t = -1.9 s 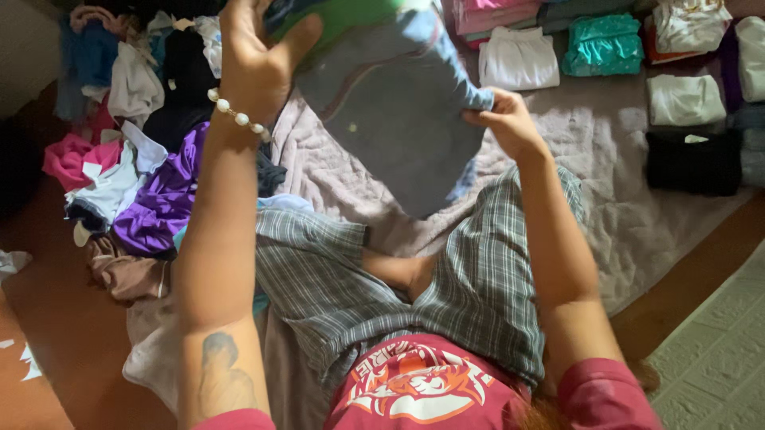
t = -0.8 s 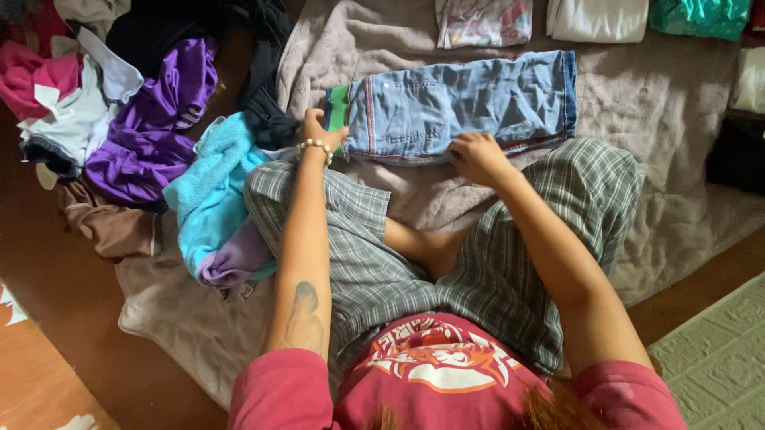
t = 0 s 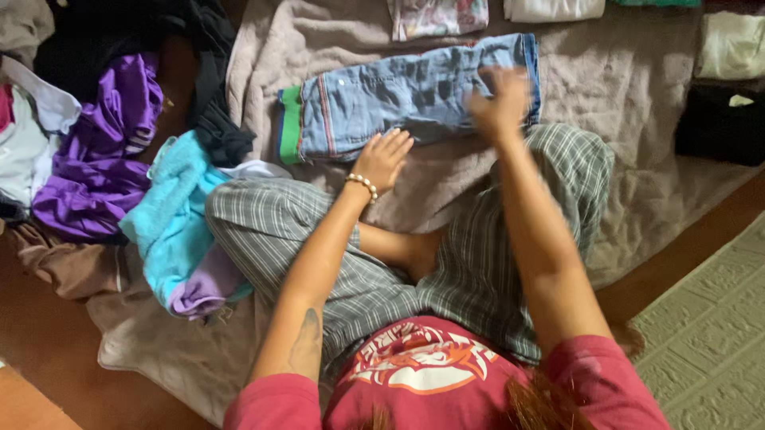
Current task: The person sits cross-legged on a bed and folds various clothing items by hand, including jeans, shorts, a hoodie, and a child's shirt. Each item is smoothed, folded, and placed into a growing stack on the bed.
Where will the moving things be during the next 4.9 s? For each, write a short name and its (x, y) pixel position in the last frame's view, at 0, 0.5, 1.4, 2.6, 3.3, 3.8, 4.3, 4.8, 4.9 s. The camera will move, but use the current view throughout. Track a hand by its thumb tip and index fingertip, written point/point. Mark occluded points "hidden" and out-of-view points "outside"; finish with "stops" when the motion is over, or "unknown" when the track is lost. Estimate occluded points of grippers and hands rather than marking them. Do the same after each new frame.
blue denim shorts with green waistband: (409, 98) (416, 93) (377, 106) (363, 108) (371, 110) (411, 108) (369, 118) (361, 116) (360, 116)
left hand: (405, 166)/(412, 143) (443, 122)/(428, 113) (370, 113)/(365, 103) (311, 112)/(299, 102) (369, 129)/(364, 101) (426, 129)/(416, 102) (343, 110)/(347, 115) (333, 122)/(323, 125) (336, 121)/(321, 125)
right hand: (471, 92)/(488, 70) (526, 76)/(532, 59) (386, 122)/(395, 90) (356, 129)/(357, 97) (426, 105)/(442, 77) (460, 113)/(467, 95) (338, 161)/(333, 130) (333, 144)/(331, 104) (335, 144)/(333, 105)

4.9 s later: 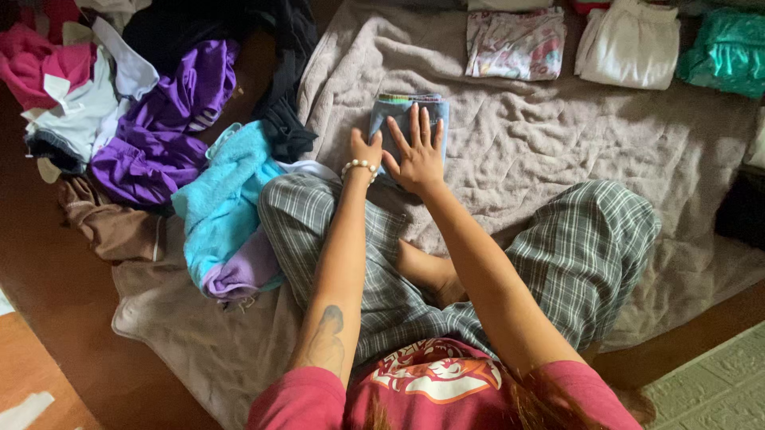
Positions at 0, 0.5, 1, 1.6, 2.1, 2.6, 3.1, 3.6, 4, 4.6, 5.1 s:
blue denim shorts with green waistband: (409, 134) (428, 136) (466, 163) (458, 160) (464, 158) (462, 164) (463, 161) (469, 144) (469, 144) (469, 144) hidden
stack of folded pale green and white clothes: hidden outside outside outside outside outside outside outside outside (499, 57) (455, 144)
left hand: (381, 133)/(364, 134) (403, 126)/(408, 130) (413, 137)/(424, 140) (420, 143)/(405, 145) (409, 143)/(407, 147) (410, 139)/(403, 144) (403, 146)/(403, 147) (411, 149)/(410, 146) (412, 153)/(413, 151) (409, 134)/(408, 130) (401, 122)/(400, 112)
right hand: (384, 155)/(392, 118) (403, 183)/(420, 131) (495, 149)/(486, 149) (454, 157)/(474, 129) (445, 159)/(462, 131) (463, 154)/(501, 131) (491, 92)/(535, 70) outside outside (559, 41)/(549, 41) (495, 142)/(488, 133)

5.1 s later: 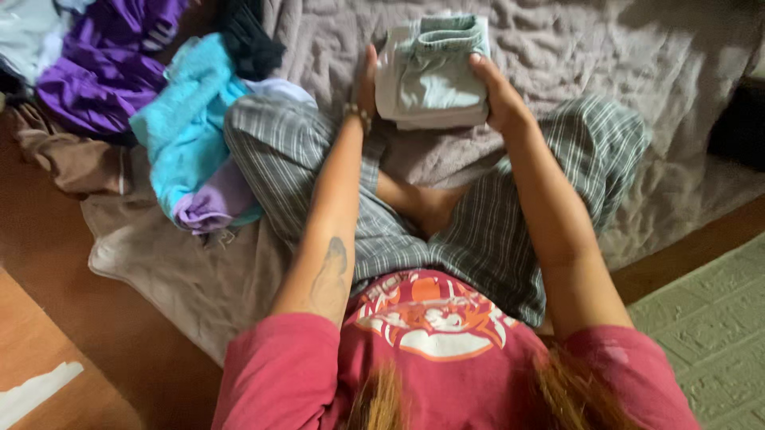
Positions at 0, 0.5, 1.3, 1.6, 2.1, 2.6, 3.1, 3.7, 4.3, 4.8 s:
stack of folded pale green and white clothes: (434, 72) (430, 77) outside outside outside stops
brown shorts: (69, 155) (69, 155) (69, 155) (69, 155) (69, 155) (69, 155) (69, 155) (69, 155) (67, 202) (243, 59)
left hand: (375, 48)/(376, 38) (421, 87)/(403, 50) outside outside outside (299, 55)/(266, 14) (291, 57)/(262, 21) (139, 147)/(90, 149) (70, 220)/(69, 219) (296, 130)/(281, 115)
right hand: (475, 66)/(469, 57) (468, 63)/(464, 60) outside outside outside (558, 44)/(581, 12) (537, 52)/(561, 21) (263, 62)/(244, 23) (141, 177)/(104, 147) (275, 37)/(249, 22)

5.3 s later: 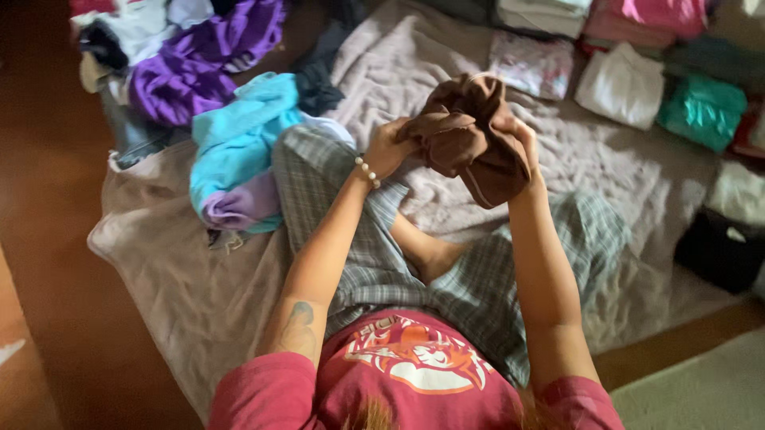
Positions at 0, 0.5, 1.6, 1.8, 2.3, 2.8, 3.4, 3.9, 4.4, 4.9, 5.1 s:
brown shorts: (472, 137) (448, 141) (447, 152) (443, 148) (455, 146) (456, 133) (471, 102) (472, 88) (485, 88) (476, 91) (506, 88)
left hand: (415, 134)/(416, 115) (441, 191)/(441, 178) (422, 137)/(418, 139) (423, 128)/(429, 127) (412, 103)/(409, 108) (460, 90)/(452, 92) (430, 57)/(447, 49) (411, 34)/(410, 4) (427, 56)/(414, 19) (463, 43)/(461, 13) (453, 75)/(460, 49)
right hand: (515, 115)/(483, 107) (520, 138)/(529, 129) (481, 140)/(501, 127) (458, 157)/(470, 139) (526, 141)/(519, 124) (474, 126)/(484, 110) (533, 96)/(530, 68) (550, 85)/(540, 64) (559, 87)/(571, 69) (536, 95)/(535, 85) (537, 107)/(588, 66)

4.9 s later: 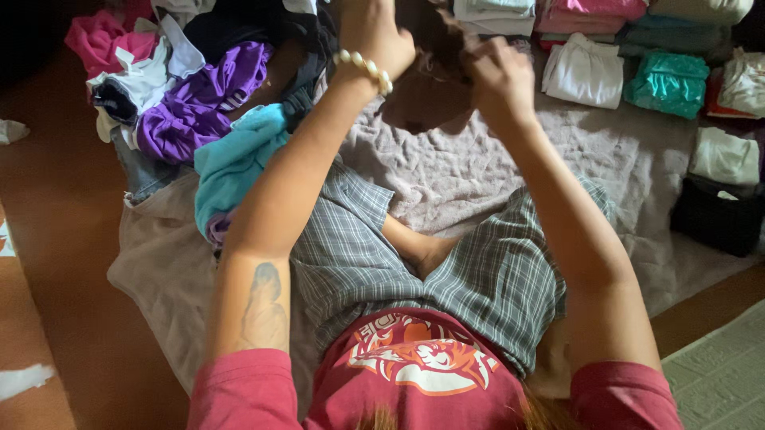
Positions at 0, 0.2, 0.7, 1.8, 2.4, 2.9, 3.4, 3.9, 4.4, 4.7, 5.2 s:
brown shorts: (428, 72) (454, 66) (445, 74) (434, 82) (435, 76) (453, 70) (470, 95) (458, 94) (458, 84) (466, 80) (442, 155)
left hand: (398, 20)/outside (394, 47)/(396, 24) (369, 68)/(374, 47) (338, 20)/(330, 26) (330, 21)/(322, 23) (344, 17)/(337, 18) (430, 2)/outside (471, 49)/(485, 5) (411, 38)/outside (407, 126)/(418, 112) (395, 203)/(414, 192)
right hand: (475, 61)/(471, 52) (480, 74)/(516, 30) (519, 30)/(532, 25) (567, 45)/(561, 44) (568, 46)/(566, 44) (589, 48)/(587, 44) (542, 23)/(541, 20) (498, 64)/outside (501, 58)/(511, 45) (471, 136)/(466, 120) (477, 152)/(485, 147)

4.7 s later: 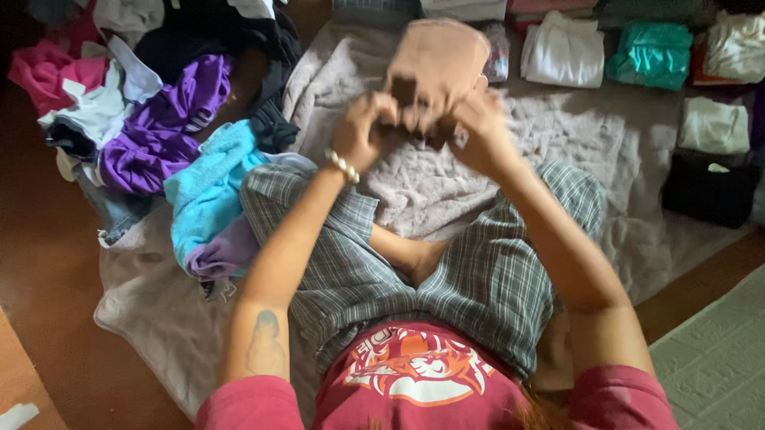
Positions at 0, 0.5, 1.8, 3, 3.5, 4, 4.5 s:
brown shorts: (436, 74) (425, 148) (416, 129) (529, 108) (614, 188) (634, 230) (635, 235)
left hand: (381, 129)/(391, 115) (383, 204)/(401, 191) (412, 98)/(405, 101) (508, 80)/(518, 75) (596, 157)/(586, 138) (623, 206)/(627, 182) (622, 211)/(628, 187)
right hand: (449, 132)/(441, 117) (461, 140)/(469, 133) (439, 132)/(436, 136) (611, 128)/(577, 105) (636, 198)/(629, 185) (655, 241)/(647, 227) (674, 249)/(654, 232)

